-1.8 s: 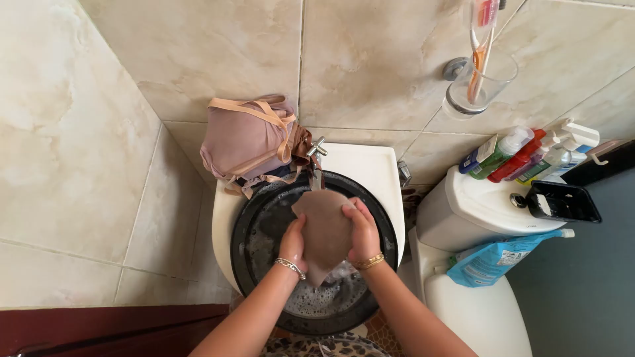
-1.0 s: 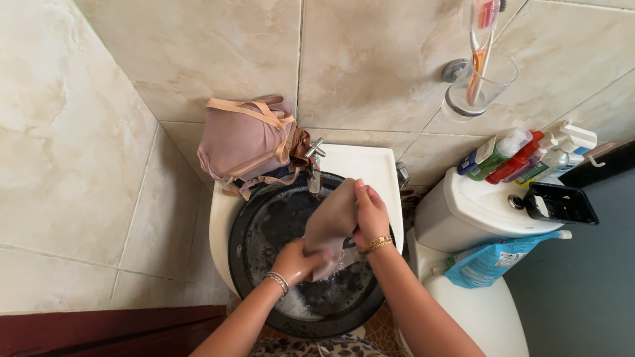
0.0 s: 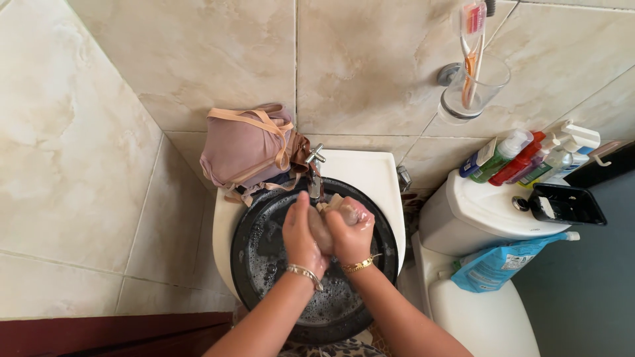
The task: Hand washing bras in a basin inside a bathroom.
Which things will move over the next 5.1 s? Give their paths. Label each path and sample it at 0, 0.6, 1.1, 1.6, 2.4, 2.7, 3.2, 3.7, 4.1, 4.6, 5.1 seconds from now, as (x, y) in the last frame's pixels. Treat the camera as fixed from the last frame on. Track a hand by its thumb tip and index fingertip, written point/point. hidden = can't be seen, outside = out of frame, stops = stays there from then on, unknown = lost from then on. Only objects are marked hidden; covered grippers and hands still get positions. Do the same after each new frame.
black plastic basin: (315, 262) (315, 262) (315, 262) (315, 262) (314, 264) (315, 269) (318, 279) (318, 283) (317, 285) (321, 286) (333, 287)
beige bra: (327, 222) (321, 237) (254, 146) (253, 133) stops
left hand: (295, 197)/(308, 209) (325, 213)/(326, 226) (213, 122)/(214, 125) (248, 142)/(246, 120) (245, 258)/(236, 247) (239, 260)/(243, 251) (240, 268)/(246, 259) (240, 270)/(244, 262) (239, 271)/(244, 263) (243, 269)/(248, 266) (254, 267)/(260, 262)
right hand: (331, 212)/(338, 222) (310, 247)/(318, 248) (282, 140)/(285, 103) (316, 161)/(317, 151) (382, 234)/(386, 228) (390, 242)/(392, 238) (395, 248)/(391, 247) (392, 251)/(390, 253) (392, 252)/(390, 252) (396, 253)/(395, 253) (411, 256)/(409, 257)

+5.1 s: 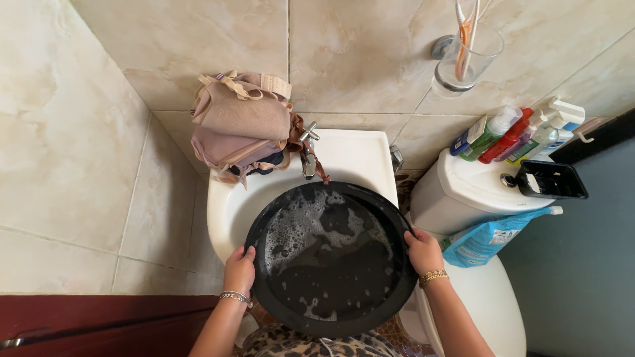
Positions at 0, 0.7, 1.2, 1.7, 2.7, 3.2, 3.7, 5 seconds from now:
black plastic basin: (330, 260) (345, 250) (342, 250) (316, 261) (290, 261) (307, 262) (359, 257) (321, 223)
left hand: (251, 247)/(258, 242) (264, 241)/(269, 234) (261, 242)/(265, 231) (237, 257)/(238, 247) (214, 261)/(204, 240) (230, 265)/(222, 245) (282, 258)/(279, 237) (234, 233)/(231, 204)
right hand: (406, 232)/(404, 233) (422, 224)/(418, 219) (419, 223)/(415, 216) (388, 229)/(384, 228) (353, 232)/(354, 227) (375, 230)/(376, 225) (434, 229)/(432, 224) (416, 196)/(414, 188)

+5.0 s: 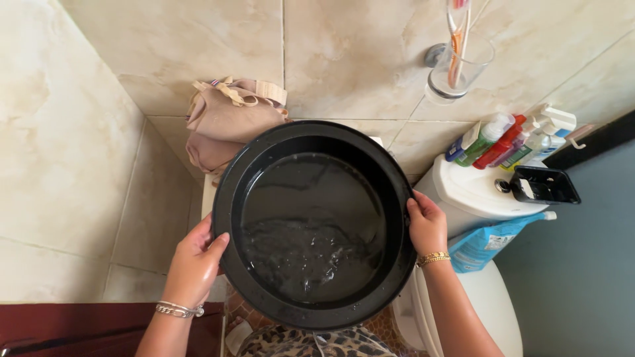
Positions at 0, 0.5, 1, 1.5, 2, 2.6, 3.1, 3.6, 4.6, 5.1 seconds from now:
black plastic basin: (315, 226) (332, 237) (347, 241) (371, 237) (363, 253) (381, 269) (362, 277) (359, 271) (362, 241) (383, 225)
left hand: (227, 235)/(225, 207) (245, 244)/(248, 218) (263, 239)/(263, 212) (285, 236)/(285, 213) (282, 249)/(280, 222) (296, 279)/(293, 249) (272, 282)/(271, 263) (263, 293)/(271, 283) (292, 288)/(299, 274) (346, 270)/(350, 252)
right hand: (409, 200)/(408, 191) (420, 204)/(418, 197) (435, 216)/(434, 209) (465, 216)/(463, 207) (451, 228)/(450, 220) (458, 233)/(458, 226) (438, 233)/(434, 226) (437, 216)/(425, 201) (416, 164)/(414, 142) (373, 190)/(380, 136)

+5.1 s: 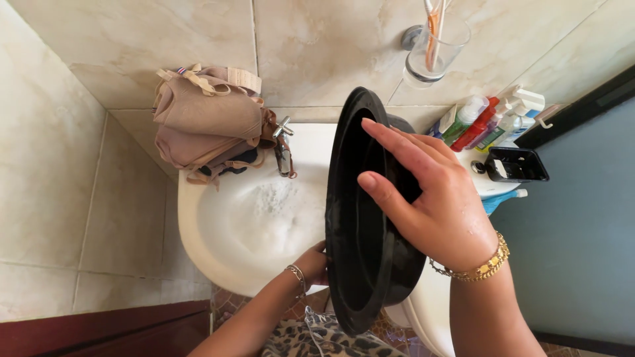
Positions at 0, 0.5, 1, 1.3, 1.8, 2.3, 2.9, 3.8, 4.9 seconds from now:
black plastic basin: (371, 213) (393, 215) (360, 232) (328, 244) (361, 240) (375, 246) (352, 242) (296, 240) (309, 240)
beige bra: (210, 104) (210, 104) (210, 104) (210, 104) (210, 104) (210, 104) (195, 108) (188, 138) (178, 137)
left hand: (334, 259)/(338, 241) (331, 264)/(338, 247) (265, 253)/(269, 238) (239, 260)/(236, 237) (276, 234)/(272, 225) (290, 161)/(288, 156) (252, 143)/(257, 142) (253, 205)/(268, 190) (197, 165)/(194, 170)
right hand: (364, 180)/(371, 122) (423, 166)/(430, 123) (445, 205)/(444, 176) (412, 220)/(410, 207) (436, 225)/(437, 215) (449, 240)/(451, 231) (425, 234)/(426, 222) (370, 246)/(373, 236) (377, 242)/(376, 242)

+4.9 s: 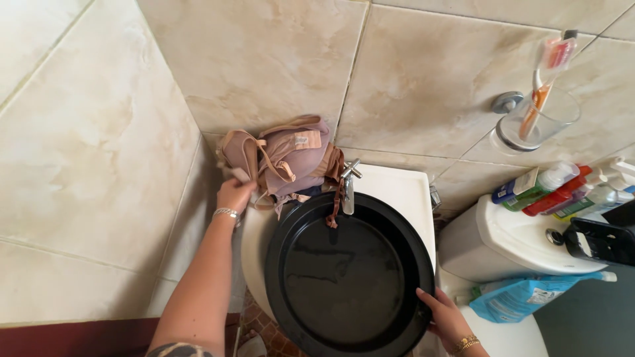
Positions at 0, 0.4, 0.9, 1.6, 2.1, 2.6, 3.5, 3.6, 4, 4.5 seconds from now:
beige bra: (243, 157) (222, 163) (211, 175) (270, 194) (270, 91) (267, 122) (270, 131) stops
mauve bra with peach straps: (291, 159) (279, 150) (268, 157) (210, 104) (326, 95) (316, 140) stops
chrome bidet sprayer: (435, 196) (435, 196) (435, 196) (435, 196) (435, 196) (435, 196) (429, 196) (429, 195) (435, 192) (468, 275)
left hand: (254, 184)/(249, 187) (236, 179)/(207, 179) (218, 185)/(217, 184) (213, 146)/(213, 156) (280, 112)/(286, 81) (313, 151)/(292, 130) (310, 169)/(289, 127) (309, 172)/(288, 128) (320, 169)/(290, 123) (321, 173)/(289, 129)
right hand: (419, 291)/(418, 290) (425, 277)/(425, 278) (408, 232)/(411, 225) (328, 166)/(350, 166) (346, 188)/(343, 155) (387, 187)/(390, 176) (420, 197)/(426, 195) (420, 196)/(430, 195) (425, 196)/(429, 198) (455, 282)/(454, 277)

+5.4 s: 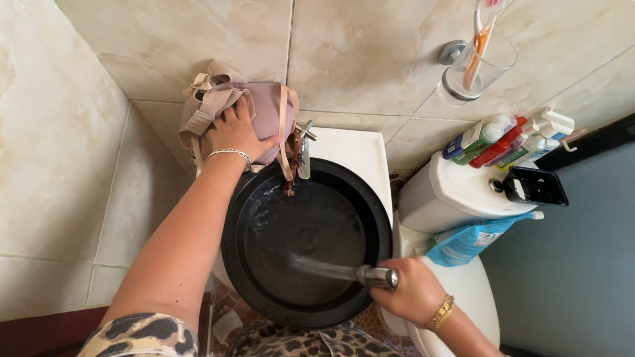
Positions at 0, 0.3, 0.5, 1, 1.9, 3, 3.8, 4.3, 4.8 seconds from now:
chrome bidet sprayer: (378, 277) (411, 234) (376, 225) (402, 232) (392, 256) (403, 213) (367, 203) (340, 194) (341, 185)
right hand: (376, 286)/(379, 280) (407, 248)/(416, 246) (374, 233)/(381, 229) (404, 247)/(414, 245) (392, 270)/(396, 260) (400, 223)/(405, 222) (365, 212)/(373, 210) (340, 203)/(348, 203) (338, 196)/(350, 197)

